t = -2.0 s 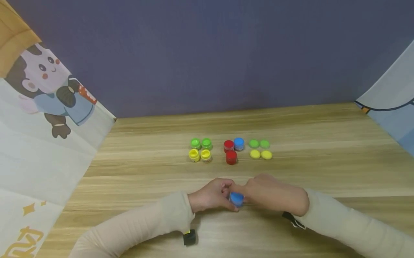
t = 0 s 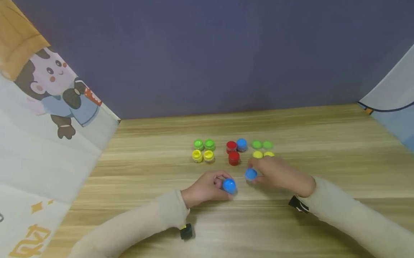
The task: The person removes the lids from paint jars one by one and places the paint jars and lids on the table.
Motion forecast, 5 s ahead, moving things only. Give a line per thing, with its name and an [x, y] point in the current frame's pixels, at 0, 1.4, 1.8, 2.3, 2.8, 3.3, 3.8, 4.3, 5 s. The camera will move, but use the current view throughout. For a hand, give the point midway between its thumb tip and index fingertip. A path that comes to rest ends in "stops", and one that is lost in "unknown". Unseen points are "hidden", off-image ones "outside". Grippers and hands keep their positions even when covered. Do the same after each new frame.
small blue paint jar: [230, 186] [207, 171] [207, 171] [207, 171] [210, 168] stops
blue jar lid: [251, 174] [255, 168] hidden hidden hidden hidden [260, 163] stops
small red paint jar: [234, 160] [234, 160] [234, 160] [231, 162] [233, 164] [241, 184] [241, 191] [239, 189] [238, 188]
red jar lid: [234, 156] [234, 156] [234, 156] [231, 158] [233, 160] [241, 180] [242, 187] stops
left hand: [235, 191] [211, 174] [210, 174] [212, 172] [219, 168] [233, 187] [244, 194] stops
right hand: [254, 177] [255, 168] [237, 163] [233, 164] [234, 164] [244, 186] [244, 193] stops

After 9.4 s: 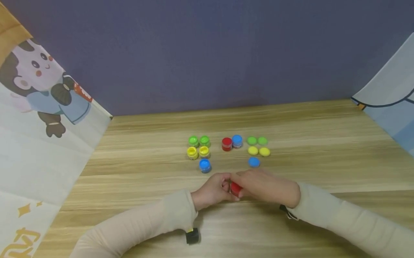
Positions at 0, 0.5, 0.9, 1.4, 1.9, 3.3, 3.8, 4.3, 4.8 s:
right hand: [239, 193] [242, 189] [239, 191] [238, 193] [235, 193] [241, 194] [240, 193] [245, 187] [240, 191]

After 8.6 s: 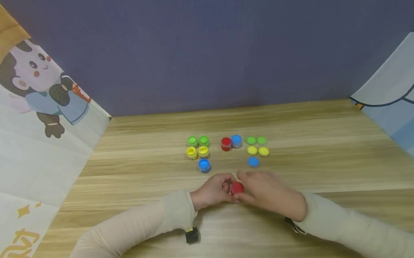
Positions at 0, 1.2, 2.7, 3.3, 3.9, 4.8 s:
small red paint jar: [235, 191] [236, 192] [219, 186] [198, 178] [190, 167] [191, 165]
red jar lid: [237, 188] [237, 188] [263, 170] [266, 164] stops
left hand: [240, 198] [241, 198] [225, 191] [203, 183] [193, 171] [194, 167]
right hand: [241, 193] [242, 193] [265, 175] [271, 168] [269, 168] [241, 141]

